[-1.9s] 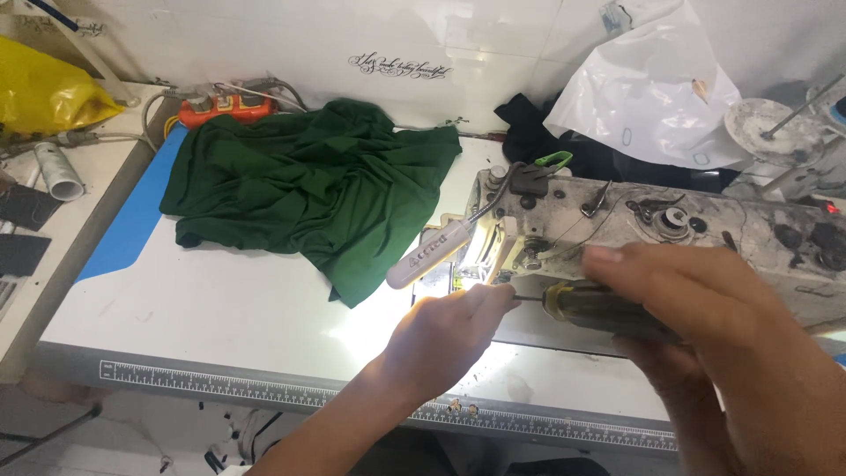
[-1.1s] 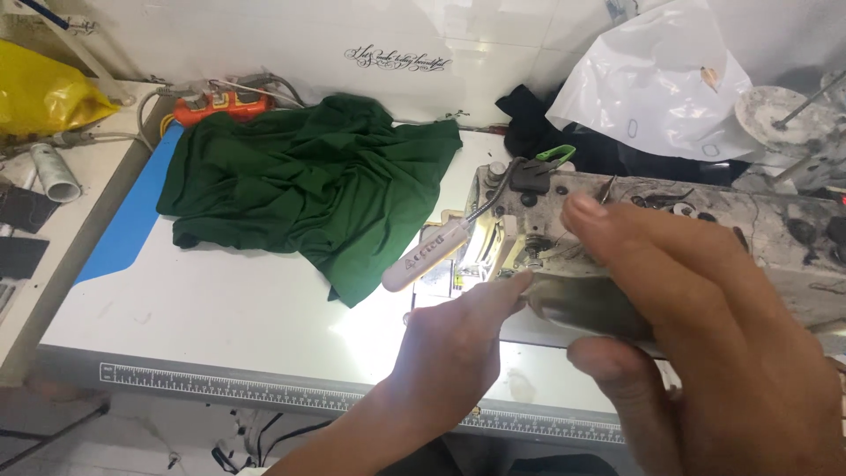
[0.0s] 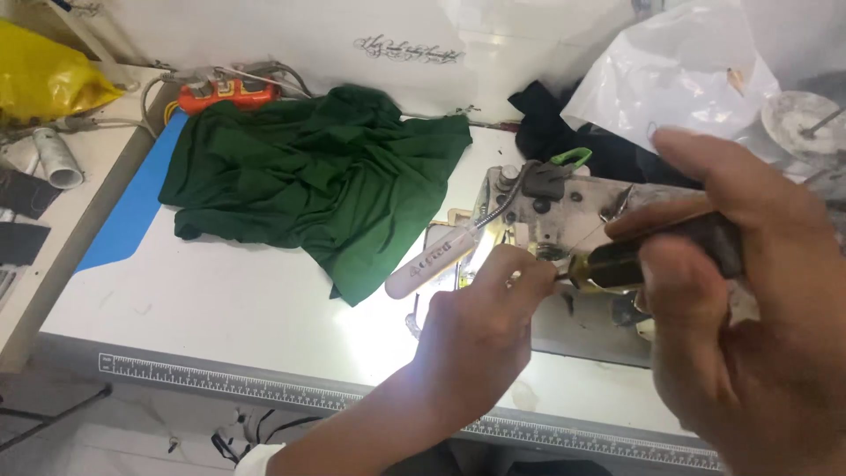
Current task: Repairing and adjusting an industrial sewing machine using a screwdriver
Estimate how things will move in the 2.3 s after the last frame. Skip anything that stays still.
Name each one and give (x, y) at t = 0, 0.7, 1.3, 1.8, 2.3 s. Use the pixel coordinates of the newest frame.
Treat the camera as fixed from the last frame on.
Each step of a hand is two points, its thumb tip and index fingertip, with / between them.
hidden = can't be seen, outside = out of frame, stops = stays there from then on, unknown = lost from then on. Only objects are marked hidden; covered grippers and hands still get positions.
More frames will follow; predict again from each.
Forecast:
long screwdriver with dark and yellow handle: (615, 266) (582, 282) (615, 274) (568, 305) (618, 276)
left hand: (507, 298)/(548, 279) (527, 276)/(520, 281) (507, 290)/(541, 292) (521, 278)/(531, 294) (522, 296)/(536, 289)
right hand: (659, 241)/(666, 138) (664, 283)/(658, 216) (676, 273)/(603, 237) (574, 362)/(605, 344) (650, 282)/(584, 291)

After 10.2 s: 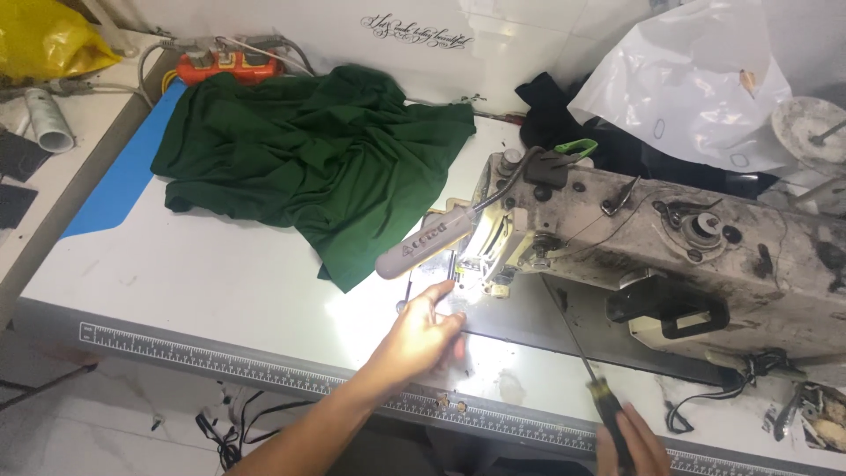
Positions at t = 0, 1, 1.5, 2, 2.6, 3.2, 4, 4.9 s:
long screwdriver with dark and yellow handle: (603, 397) (613, 363) (613, 363) (613, 363) (613, 363) (613, 363) (613, 363) (625, 377)
left hand: (458, 316)/(452, 280) (442, 299)/(448, 313) unknown
right hand: (598, 431)/(618, 416) (521, 260)/(525, 253) (734, 462)/(732, 471) (652, 405)/(646, 391) (513, 294)/(498, 325) (509, 297)/(499, 327) (488, 309)/(475, 318) (632, 416)/(652, 404)

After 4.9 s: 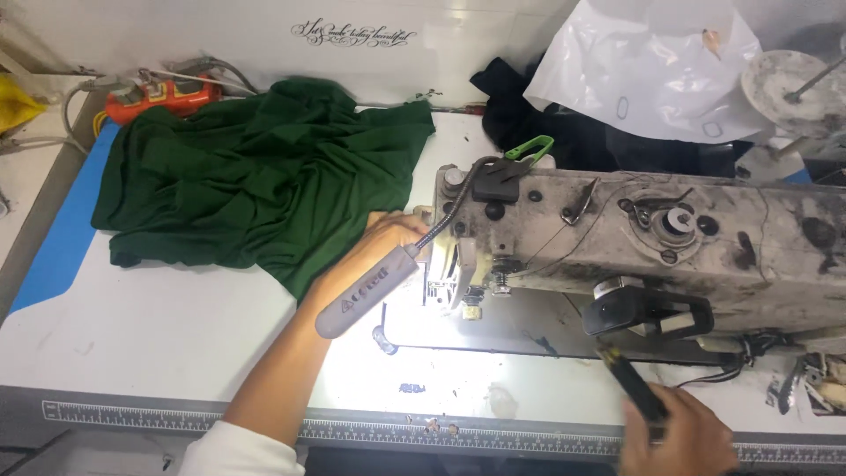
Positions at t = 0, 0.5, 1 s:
long screwdriver with dark and yellow handle: (617, 365) (627, 183) (634, 40)
left hand: (416, 257)/(418, 259) (429, 246)/(427, 246) (414, 196)/(420, 172)

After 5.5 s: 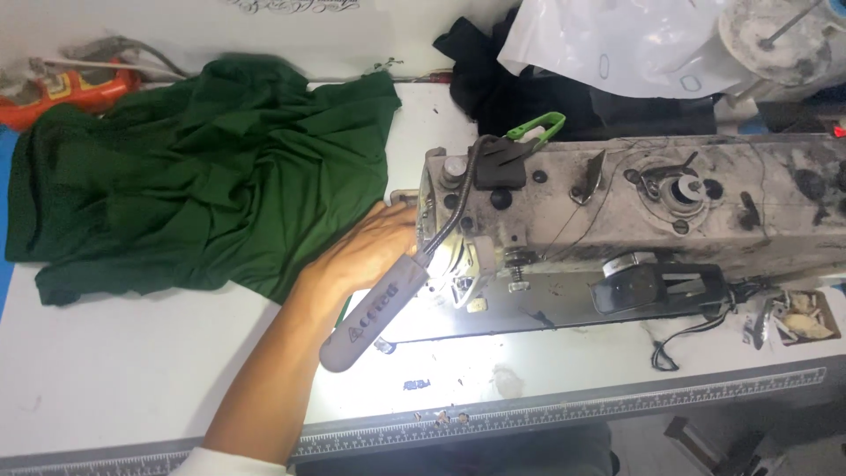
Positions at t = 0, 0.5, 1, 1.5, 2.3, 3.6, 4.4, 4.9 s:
long screwdriver with dark and yellow handle: hidden hidden (699, 386) (657, 371) (610, 337) (601, 333) stops
left hand: (422, 253)/(415, 260) (425, 253)/(407, 260) (405, 243)/(397, 252) (401, 250)/(383, 249) (410, 232)/(394, 238) (397, 364)/(407, 344) (387, 360)/(394, 345) (389, 358)/(396, 341)

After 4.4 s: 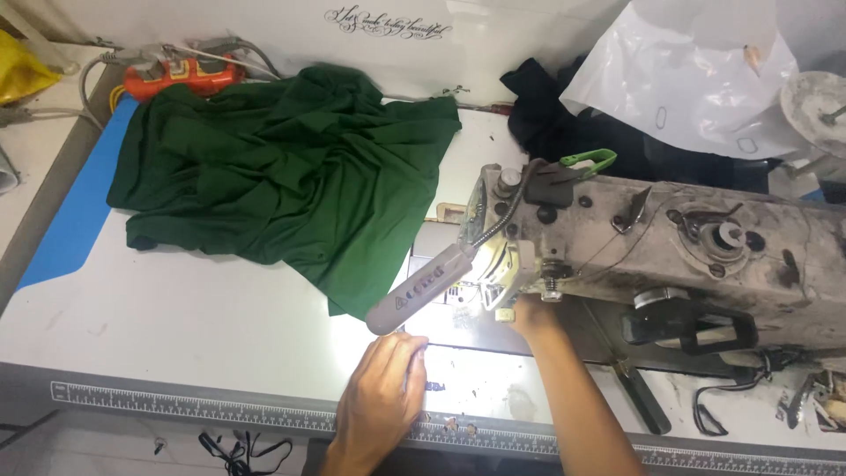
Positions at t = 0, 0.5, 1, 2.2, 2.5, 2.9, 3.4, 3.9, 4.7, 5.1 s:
right hand: (500, 307)/(505, 296) (494, 315)/(500, 302) (493, 319)/(499, 314) (486, 321)/(491, 317) (502, 316)/(505, 319) (499, 312)/(498, 314) (505, 308)/(502, 302) (502, 305)/(494, 300) stops

